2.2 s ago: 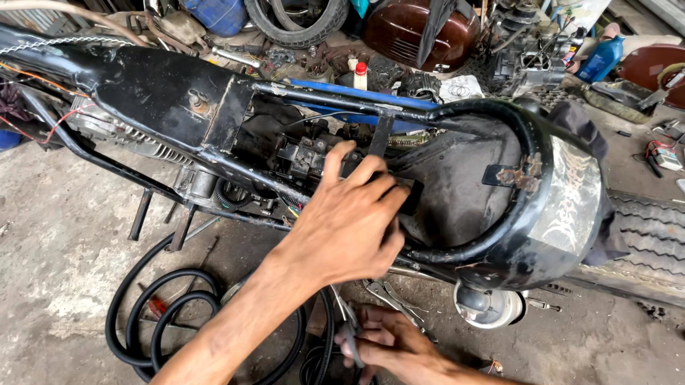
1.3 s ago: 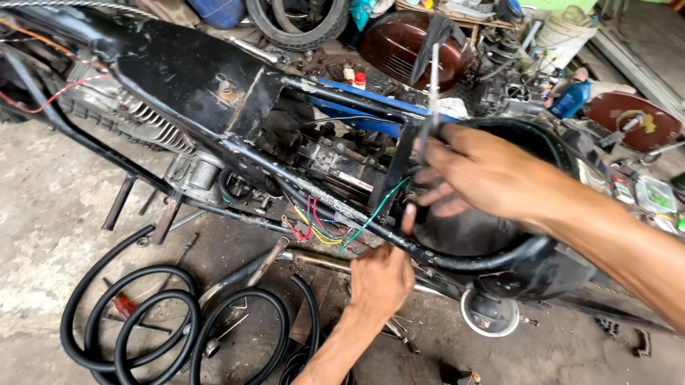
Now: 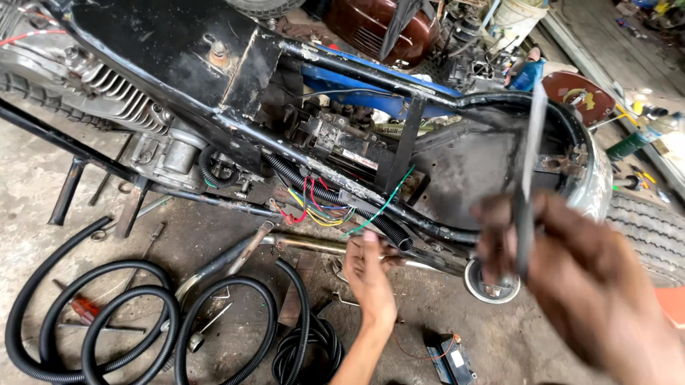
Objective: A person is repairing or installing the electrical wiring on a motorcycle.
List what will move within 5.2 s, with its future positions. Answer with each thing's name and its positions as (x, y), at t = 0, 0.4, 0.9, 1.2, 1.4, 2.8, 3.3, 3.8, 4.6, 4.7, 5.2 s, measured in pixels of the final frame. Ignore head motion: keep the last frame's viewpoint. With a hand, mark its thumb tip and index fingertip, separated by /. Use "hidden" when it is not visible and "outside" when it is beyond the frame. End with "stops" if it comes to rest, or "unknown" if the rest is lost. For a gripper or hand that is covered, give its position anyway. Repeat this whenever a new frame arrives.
black-handled scissors: (527, 192) (390, 302) (371, 269) (370, 268) (369, 266) (380, 269) (385, 264) (385, 270) (377, 325) (371, 339) (362, 362)
black corrugated wire sleeve: (340, 203) (337, 200) (327, 201) (327, 202) (326, 201) (331, 202) (335, 203) (335, 204) (324, 200) stops
left hand: (369, 236)/(379, 240) (384, 234)/(370, 225) (383, 234)/(358, 240) (383, 235)/(365, 236) (381, 233)/(369, 232) (378, 240)/(341, 243) (380, 241)/(367, 242) (380, 241)/(364, 240) (371, 234)/(355, 244) (366, 233)/(346, 223) (372, 232)/(354, 223)
right hand: (513, 243)/(484, 228) (365, 319)/(383, 324) (362, 269)/(377, 268) (360, 271)/(370, 290) (359, 274)/(371, 297) (370, 277)/(393, 307) (370, 271)/(395, 301) (375, 273)/(392, 304) (372, 338)/(389, 339) (390, 359)/(384, 356) (380, 369)/(376, 358)

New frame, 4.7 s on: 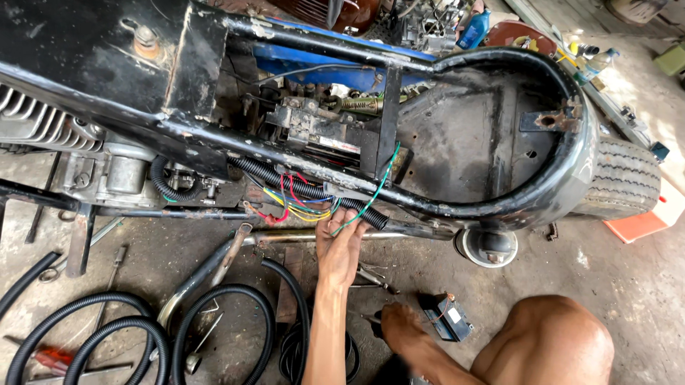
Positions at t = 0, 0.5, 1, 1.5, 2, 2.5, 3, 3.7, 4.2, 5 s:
black-handled scissors: (375, 319) (368, 341) (370, 348) stops
black corrugated wire sleeve: (310, 191) (309, 191) (308, 190) (358, 203) (335, 193) (315, 202) (315, 197) (314, 195) (318, 193) (312, 185)
black ignition module with wired plug: (398, 164) (398, 164) (398, 164) (398, 164) (398, 164) (403, 172) (408, 181) (397, 173) stops
left hand: (356, 218)/(334, 211) (363, 215)/(342, 209) (342, 227)/(327, 216) (365, 214)/(331, 204) (377, 221)/(364, 215) (365, 213)/(354, 221) (364, 219)/(354, 210) (360, 218)/(346, 223) (348, 213)/(340, 214) (344, 203)/(331, 188)
right hand: (395, 333)/(389, 331) (386, 343)/(380, 333) (367, 221)/(381, 230) (373, 217)/(381, 237) (517, 196)/(517, 179) (406, 178)/(412, 175) (418, 199)/(425, 174) (398, 190)/(408, 177) (395, 185)/(406, 172) (420, 180)/(419, 146)

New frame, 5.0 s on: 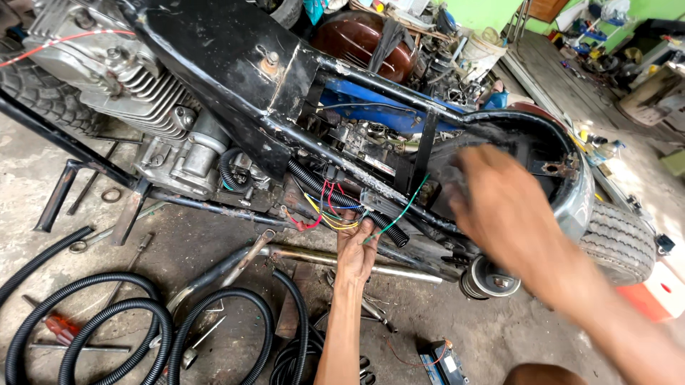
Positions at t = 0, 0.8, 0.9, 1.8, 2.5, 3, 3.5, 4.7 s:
left hand: (370, 221)/(360, 206) (375, 222)/(364, 207) (377, 222)/(367, 205) (377, 218)/(370, 230) (371, 218)/(374, 228) (367, 228)/(356, 217) (361, 224)/(354, 205) (385, 231)/(374, 212)
right hand: (450, 194)/(453, 168) (393, 263)/(388, 222) (395, 262)/(388, 221) (403, 259)/(403, 225) (400, 247)/(403, 228) (402, 233)/(407, 220) (404, 231)/(404, 223) (453, 207)/(464, 192)

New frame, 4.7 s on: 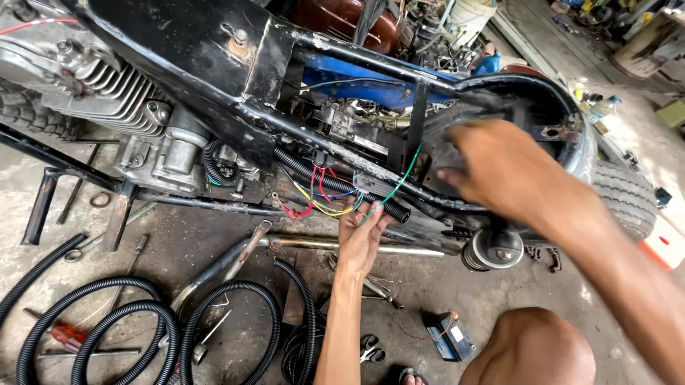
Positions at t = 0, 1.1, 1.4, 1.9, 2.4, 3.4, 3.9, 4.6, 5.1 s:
black corrugated wire sleeve: (340, 186) (343, 182) (344, 179) (342, 181) (342, 180) (334, 183) (334, 183) (326, 176) (328, 178)
black ignition module with wired plug: (421, 168) (431, 169) (429, 160) (429, 162) (431, 157) (428, 156) (435, 154) (429, 156) (428, 167)
long green wire: (399, 183) (399, 183) (399, 183) (399, 183) (397, 210) (303, 261) (359, 246) (403, 234) (374, 157)
left hand: (379, 210)/(366, 190) (380, 198)/(367, 189) (382, 196)/(370, 187) (403, 208)/(387, 190) (404, 204)/(388, 193) (349, 264)/(349, 214) (516, 201)/(499, 156) (419, 196)/(397, 186) (413, 202)/(396, 188)
right hand: (445, 178)/(457, 162) (439, 187)/(427, 160) (442, 197)/(441, 184) (427, 186)/(434, 154) (408, 161)/(419, 139) (425, 155)/(405, 131) (429, 141)/(424, 122) (421, 151)/(433, 138) (417, 146)/(439, 155)

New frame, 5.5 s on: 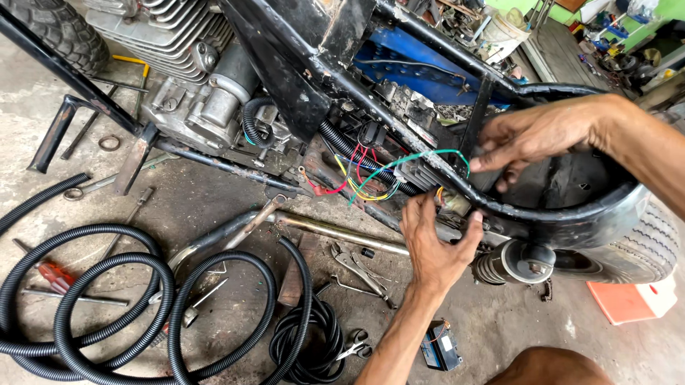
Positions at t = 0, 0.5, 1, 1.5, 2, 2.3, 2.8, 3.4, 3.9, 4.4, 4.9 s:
black ignition module with wired plug: (467, 192) (430, 224) (422, 261) (434, 233) (427, 241) (418, 239) (440, 259) (433, 281) (431, 280) (444, 266) (439, 265)
long green wire: (412, 157) (412, 157) (412, 157) (412, 157) (412, 157) (412, 157) (412, 157) (412, 157) (412, 157) (412, 157) (358, 233)
left hand: (478, 218)/(442, 193) (442, 253)/(406, 236) (432, 269)/(400, 241) (402, 208)/(400, 201) (408, 206)/(411, 202) (406, 205)/(407, 196) (405, 210)/(410, 201) (402, 207)/(395, 228) (417, 208)/(421, 197) (441, 223)/(407, 205) (318, 240)/(322, 222)
right hand: (471, 169)/(496, 173) (530, 112)/(538, 114) (446, 228)/(414, 231) (409, 244)/(432, 204) (410, 256)/(417, 238) (425, 264)/(423, 220) (408, 276)/(435, 233) (436, 266)/(428, 263) (427, 266)/(450, 238) (438, 258)/(440, 237) (438, 236)/(441, 221)

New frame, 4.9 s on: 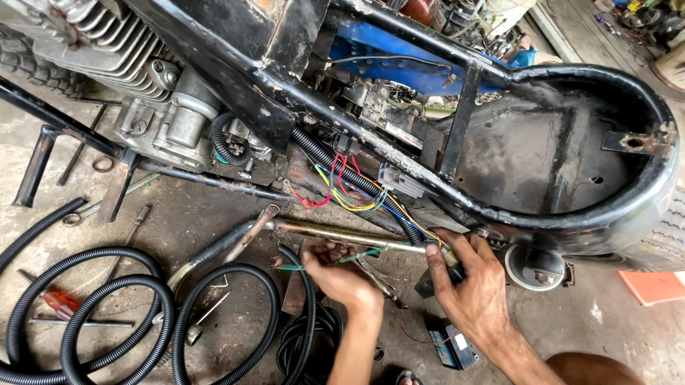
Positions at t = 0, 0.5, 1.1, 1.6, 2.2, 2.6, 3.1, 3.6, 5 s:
black ignition module with wired plug: (437, 279) (421, 292) (419, 298) (412, 298) (412, 297) (411, 298) (408, 295) hidden (425, 282)
left hand: (308, 257)/(313, 236) (371, 231)/(357, 210) (395, 202)/(410, 201) (400, 211)/(406, 205) (398, 203)/(406, 201) (397, 204)/(406, 202) (404, 208)/(415, 210) (405, 212)/(405, 203) (414, 224)/(403, 204)
right hand: (433, 248)/(437, 229) (421, 257)/(423, 244) (418, 265)/(418, 233) (420, 258)/(414, 232) (420, 257)/(410, 228) (419, 258)/(410, 221) (412, 260)/(414, 225) (417, 264)/(410, 228) (418, 257)/(422, 232)

